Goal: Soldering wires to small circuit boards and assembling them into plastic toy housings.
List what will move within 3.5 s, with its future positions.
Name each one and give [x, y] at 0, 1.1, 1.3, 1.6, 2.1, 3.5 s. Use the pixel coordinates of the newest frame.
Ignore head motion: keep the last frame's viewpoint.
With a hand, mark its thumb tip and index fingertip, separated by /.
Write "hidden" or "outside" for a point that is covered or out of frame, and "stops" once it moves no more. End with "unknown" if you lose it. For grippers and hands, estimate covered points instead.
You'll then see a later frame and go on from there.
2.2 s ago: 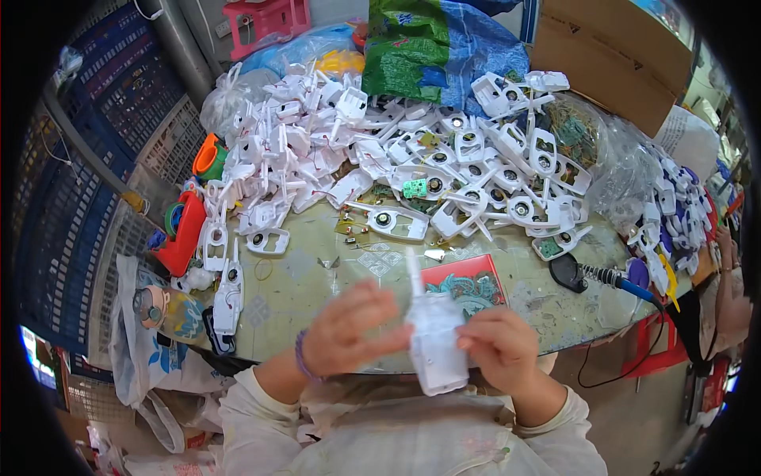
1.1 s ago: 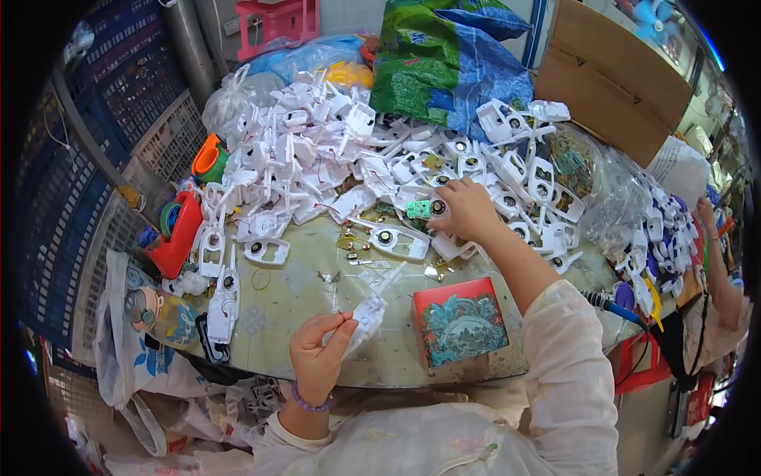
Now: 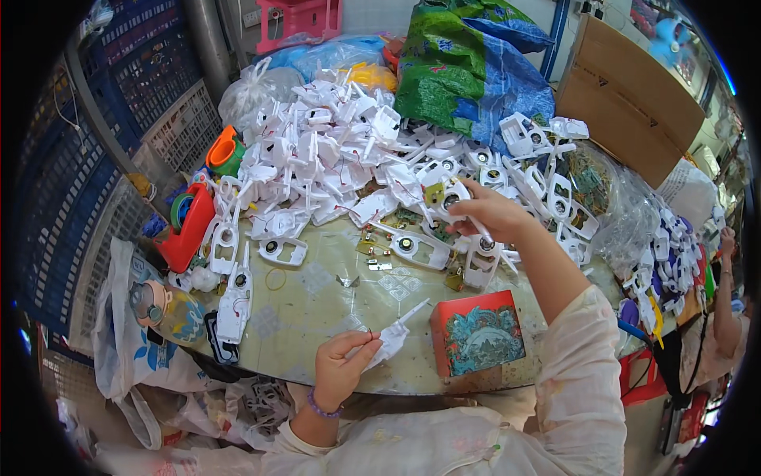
white toy back housing with red wire: hidden [397, 362] [410, 378] [428, 378] [437, 390] [427, 345]
white front housing with speaker and circuit board: [449, 196] [479, 316] [486, 304] stops
right hand: [452, 209]/[449, 187] [516, 329]/[512, 318] [517, 324]/[511, 317] [468, 384]/[470, 364] [485, 353]/[491, 341] [474, 364]/[491, 340]

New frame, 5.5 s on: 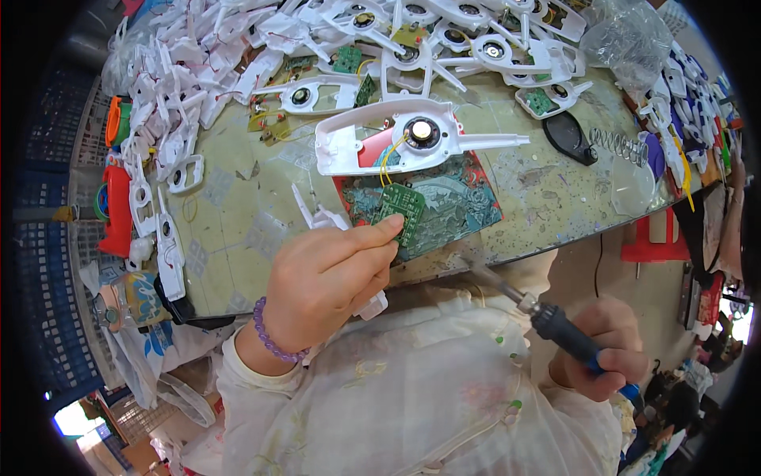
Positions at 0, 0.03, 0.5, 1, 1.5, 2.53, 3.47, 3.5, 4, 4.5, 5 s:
white toy back housing with red wire: [341, 238] [340, 237] [338, 233] [337, 231] [336, 230] hidden [338, 240] [338, 240] [349, 256] [350, 248] [353, 298]
blue and black soldering iron: [559, 330] [555, 331] [514, 323] [511, 319] [511, 321] [510, 321] [424, 187] [423, 187] [408, 191] [415, 189] [416, 186]
right hand: [618, 387]/[610, 355] [606, 391]/[599, 356] [566, 393]/[561, 350] [564, 388]/[557, 348] [565, 387]/[557, 349] [565, 388]/[558, 349] [422, 271]/[404, 247] [421, 269]/[404, 247] [413, 272]/[403, 252] [417, 272]/[408, 249] [416, 272]/[411, 247]

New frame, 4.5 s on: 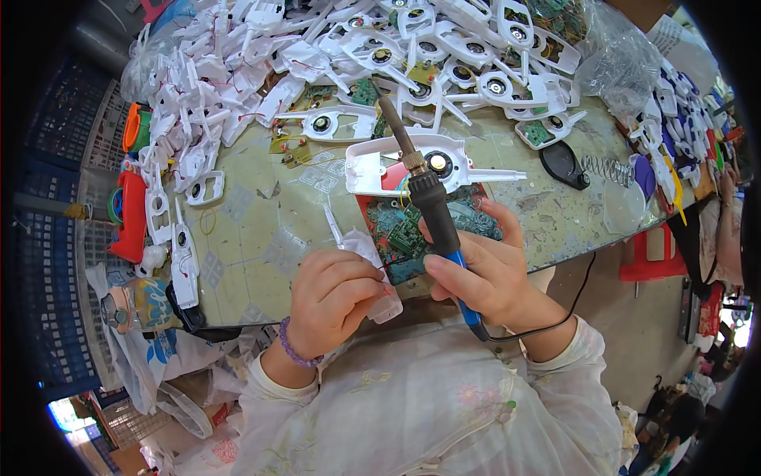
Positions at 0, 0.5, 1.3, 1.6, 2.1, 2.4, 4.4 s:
white toy back housing with red wire: [367, 264] [371, 307] [371, 275] [370, 278] [377, 303] [380, 302] [389, 309]
blue and black soldering iron: [434, 211] [436, 208] [436, 201] [435, 200] [435, 202] [438, 200] [512, 301]
left hand: [383, 298]/[382, 283] [391, 278]/[400, 260] [394, 293]/[373, 271] [386, 285]/[381, 269] [390, 269]/[395, 254] [394, 264]/[397, 255] [387, 275]/[388, 270]
right hand: [428, 286]/[423, 263] [427, 285]/[426, 261] [425, 288]/[422, 259] [425, 286]/[425, 256] [424, 285]/[421, 253] [426, 288]/[424, 252] [558, 351]/[544, 328]

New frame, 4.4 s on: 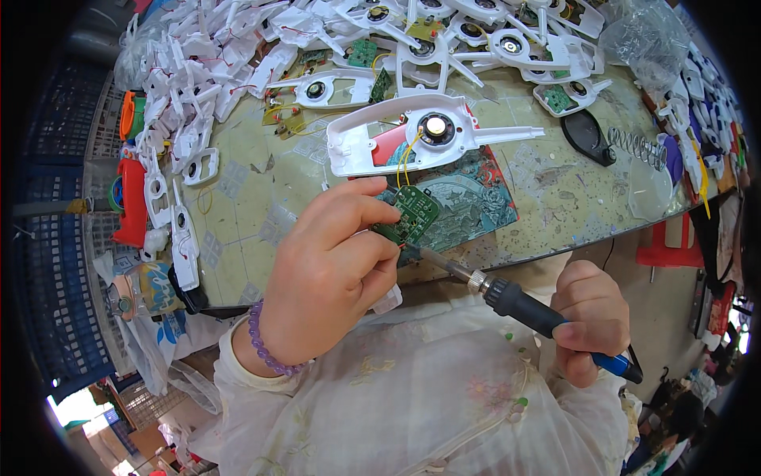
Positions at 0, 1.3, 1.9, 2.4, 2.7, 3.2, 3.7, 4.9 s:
white toy back housing with red wire: [383, 297] [383, 299] [384, 300] [385, 300] [389, 297] [383, 299] [383, 301] [278, 271]
white front housing with speaker and circuit board: [410, 136] [410, 136] [410, 136] [410, 136] [410, 136] [410, 136] [410, 136] [280, 171]
blue and black soldering iron: [522, 307] [521, 309] [526, 307] [536, 306] [689, 249] [688, 187] [669, 168] [669, 168]
right hand: [571, 360]/[558, 332] [568, 363]/[562, 332] [571, 361]/[558, 333] [583, 363]/[571, 330] [707, 315]/[703, 280] [718, 195]/[704, 185] [568, 225]/[591, 218] [355, 217]/[337, 200]

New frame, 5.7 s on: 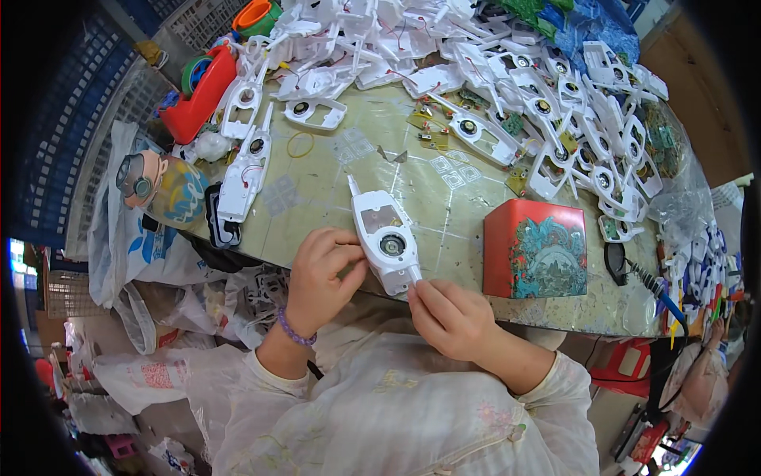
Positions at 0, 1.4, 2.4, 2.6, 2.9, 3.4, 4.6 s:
white toy back housing with red wire: hidden hidden [310, 81] [330, 160] [405, 298] [483, 302] [509, 321]
white front housing with speaker and circuit board: [539, 101] [539, 101] [544, 106] [561, 102] [584, 133] [554, 200] [548, 248]
left hand: [359, 260]/[358, 250] [294, 315]/[285, 307] [281, 72]/[284, 68] [300, 109]/[310, 113] [410, 262]/[413, 258] [481, 262]/[483, 262] [501, 304]/[506, 294]
right hand: [420, 308]/[419, 299] [597, 170]/[597, 163] [561, 134]/[568, 118] [573, 119]/[579, 97] [613, 131]/[617, 93] [569, 256]/[579, 184] [562, 281]/[589, 245]

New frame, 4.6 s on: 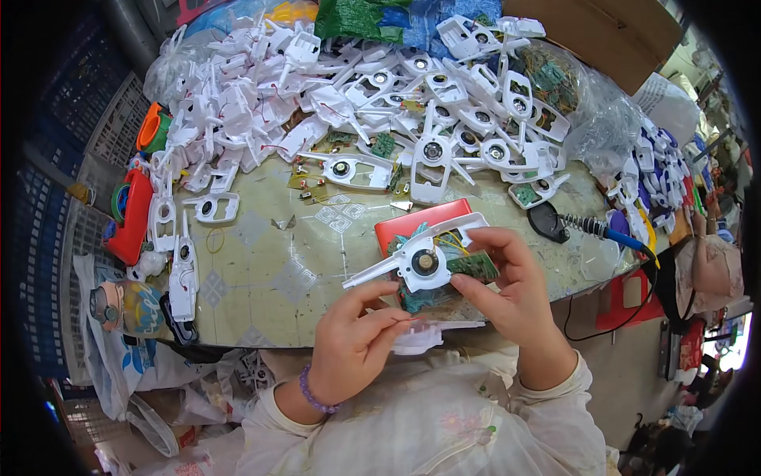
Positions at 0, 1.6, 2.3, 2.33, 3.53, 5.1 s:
blue and black soldering iron: [610, 233] [610, 233] [610, 233] [610, 233] [610, 233] [515, 357]
white toy back housing with red wire: [417, 337] [390, 331] [379, 310] [379, 310] [402, 325] [384, 297]
white front housing with speaker and circuit board: [433, 255] [439, 225] [439, 225] [439, 225] [427, 218] [426, 217]
left hand: [405, 324]/[403, 314] [376, 326]/[376, 318] [384, 310]/[381, 304] [383, 309]/[381, 303] [404, 308]/[417, 294] [411, 305]/[419, 294]
right hand: [458, 280]/[474, 233] [421, 317]/[418, 300] [393, 363]/[393, 351] [394, 363]/[394, 350] [444, 281]/[442, 246] [551, 403]/[553, 379]

